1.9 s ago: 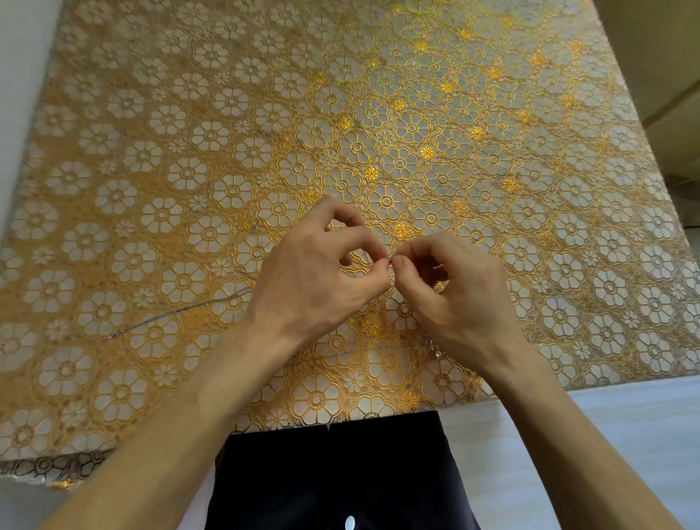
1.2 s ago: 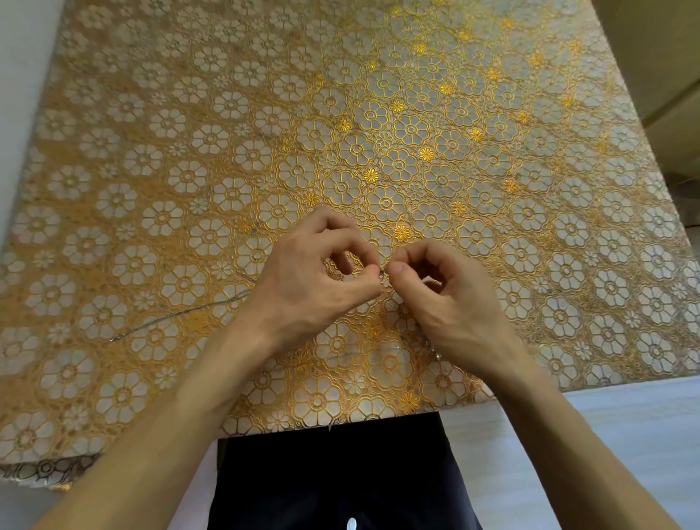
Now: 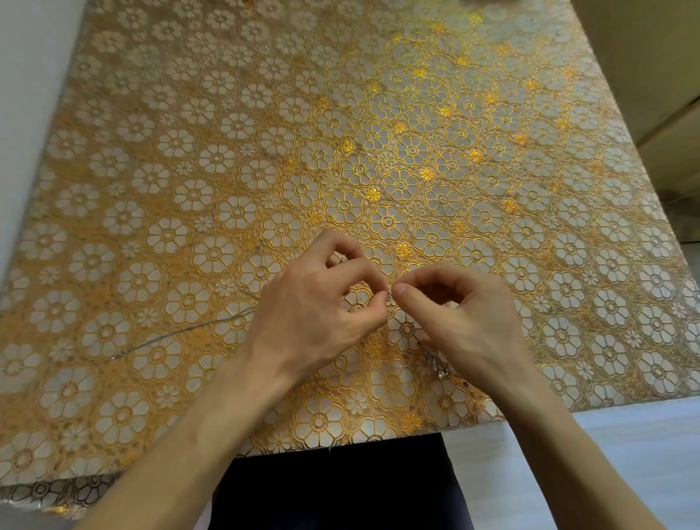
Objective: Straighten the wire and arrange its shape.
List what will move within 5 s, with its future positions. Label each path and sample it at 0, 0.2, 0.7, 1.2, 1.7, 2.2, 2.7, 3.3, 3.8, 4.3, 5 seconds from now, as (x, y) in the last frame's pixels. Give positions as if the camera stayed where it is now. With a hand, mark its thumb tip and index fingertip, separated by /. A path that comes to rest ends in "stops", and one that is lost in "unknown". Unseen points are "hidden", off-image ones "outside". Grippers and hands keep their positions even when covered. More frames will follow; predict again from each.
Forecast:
left hand: (393, 294)/(385, 290) (395, 292)/(388, 289) (397, 294)/(389, 292) (389, 286)/(383, 287) (391, 299)/(382, 300) (390, 293)/(391, 287) (395, 286)/(385, 288) (385, 288)/(380, 291) (388, 284)/(380, 287) (379, 287)/(376, 288) (385, 286)/(375, 289)
right hand: (396, 286)/(395, 291) (395, 286)/(394, 293) (396, 288)/(391, 298) (391, 292)/(390, 291) (390, 296)/(389, 301) (393, 284)/(392, 293) (391, 285)/(389, 287) (389, 290)/(390, 302) (391, 281)/(401, 285) (399, 300)/(395, 283) (391, 289)/(408, 276)

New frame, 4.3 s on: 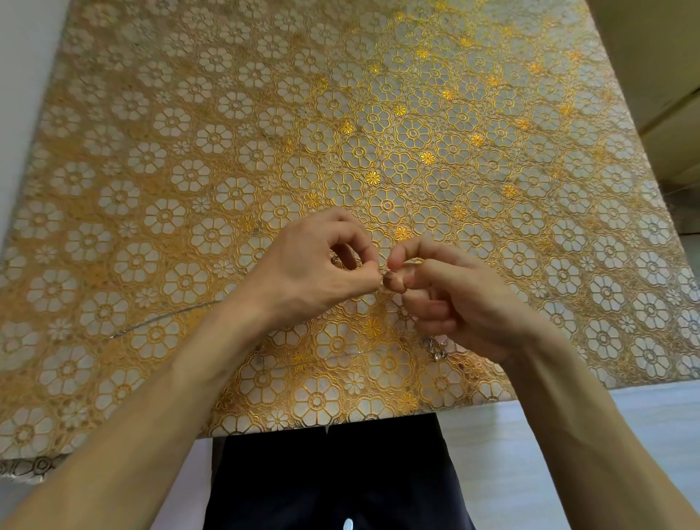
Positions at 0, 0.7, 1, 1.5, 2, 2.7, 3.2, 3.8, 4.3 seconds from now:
small silver charm with clasp: (384, 275) (382, 268) (389, 273) (391, 281) (383, 284) (383, 300) (420, 299) (427, 263) (461, 287)
left hand: (378, 269)/(375, 270) (384, 267)/(374, 270) (375, 256)/(377, 261) (365, 243)/(368, 248) (386, 251)/(382, 234) (366, 232)/(378, 212) (416, 291)/(409, 267) (394, 271)/(385, 245) (383, 256)/(367, 254)
right hand: (397, 282)/(393, 266) (390, 270)/(407, 258) (397, 281)/(395, 281) (401, 281)/(404, 281) (398, 281)/(398, 276) (422, 267)/(420, 266) (436, 256)/(442, 255) (475, 242)/(470, 241) (535, 258)/(534, 255)

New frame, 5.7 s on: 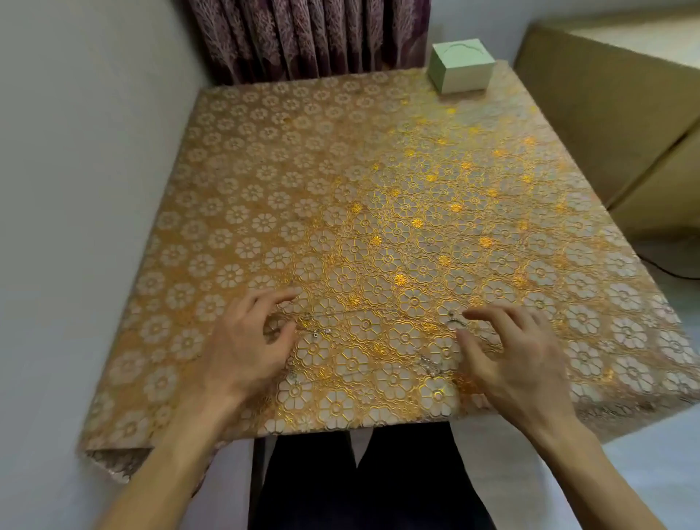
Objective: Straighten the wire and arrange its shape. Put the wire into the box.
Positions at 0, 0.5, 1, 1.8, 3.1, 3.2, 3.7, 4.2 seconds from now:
thin silver wire: (355, 311) (330, 321) (320, 328) (340, 308) (345, 273) (339, 278) stops
left hand: (298, 319)/(297, 292) (278, 328)/(278, 319) (272, 324)/(274, 321) (331, 310)/(331, 312) (301, 274)/(300, 268) (295, 284)/(295, 274) (195, 356)/(197, 334) (195, 363)/(197, 343)
right hand: (463, 331)/(466, 317) (340, 315)/(346, 313) (342, 308)/(352, 311) (347, 293)/(350, 304) (388, 282)/(388, 275) (378, 292)/(380, 285) (309, 334)/(312, 324) (324, 338)/(321, 330)

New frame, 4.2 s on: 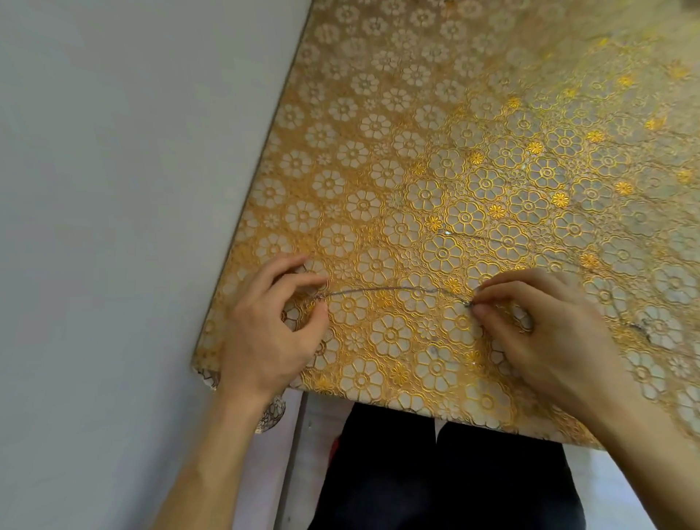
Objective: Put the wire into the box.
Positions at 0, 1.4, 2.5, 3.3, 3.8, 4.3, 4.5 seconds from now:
silver wire with beaded end: (399, 288) (418, 297) (426, 295) (439, 289) (439, 285) stops
left hand: (325, 306)/(327, 282) (311, 282)/(312, 284) (532, 291)/(538, 289) (532, 293)/(534, 290) (527, 291)/(530, 292) (536, 297)/(534, 291) (536, 296)/(531, 290)
right hand: (478, 313)/(478, 303) (518, 298)/(522, 291) (553, 287)/(559, 276) (548, 300)/(561, 286) (552, 301)/(558, 287) (542, 303)/(539, 299) (538, 301)/(535, 298)

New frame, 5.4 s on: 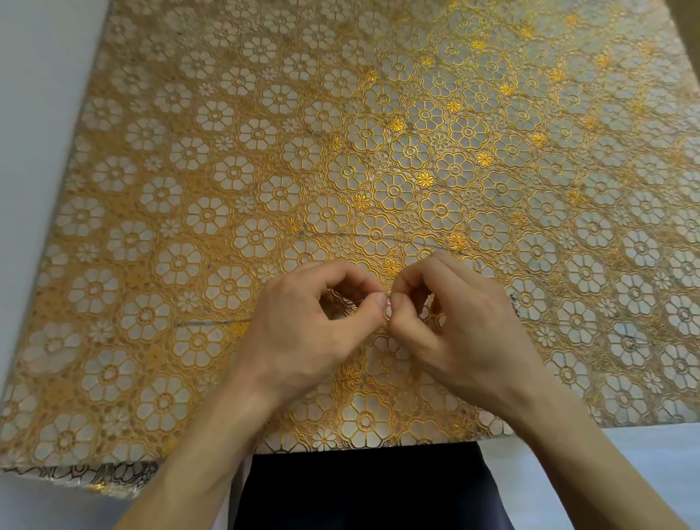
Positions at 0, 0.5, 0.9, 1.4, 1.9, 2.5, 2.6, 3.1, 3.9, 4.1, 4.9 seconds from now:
silver wire with beaded end: (247, 321) (242, 324) (205, 325) (209, 320) (208, 316) (214, 318) (215, 318) (221, 319) (226, 319) (224, 319) (230, 318)
left hand: (386, 299)/(385, 300) (388, 305)/(384, 309) (362, 279)/(359, 283) (369, 290)/(364, 293) (361, 293)/(365, 288) (367, 295)/(367, 291) (368, 294)/(366, 292) (367, 291)/(367, 295) (371, 283)/(370, 280) (372, 284)/(371, 281) (373, 289)/(372, 282)
right hand: (390, 298)/(397, 304) (392, 301)/(396, 310) (396, 292)/(391, 290) (366, 297)/(371, 295) (379, 295)/(375, 300) (387, 289)/(377, 297) (387, 289)/(377, 298) (382, 291)/(377, 292) (370, 283)/(367, 290) (378, 287)/(374, 293) (381, 288)/(379, 294)

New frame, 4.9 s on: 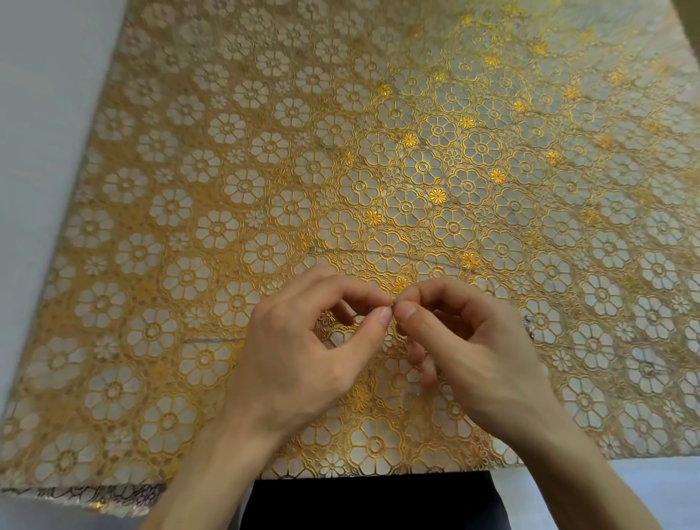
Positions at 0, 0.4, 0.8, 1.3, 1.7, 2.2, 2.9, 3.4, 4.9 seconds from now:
silver wire with beaded end: (241, 340) (232, 339) (219, 341) (226, 344) (287, 326) (334, 332) (349, 339) (291, 364) (261, 354)
left hand: (387, 311)/(386, 303) (382, 309)/(381, 302) (379, 314)/(375, 315) (372, 295)/(370, 298) (332, 306)/(331, 279) (327, 324)/(314, 320) (334, 345)/(329, 324) (436, 347)/(440, 346) (412, 337)/(410, 332)
right hand: (395, 309)/(393, 317) (393, 316)/(392, 322) (385, 318)/(382, 320) (383, 311)/(386, 321) (389, 314)/(375, 287) (368, 319)/(374, 322) (451, 317)/(460, 312) (470, 329)/(464, 317) (445, 333)/(450, 327)

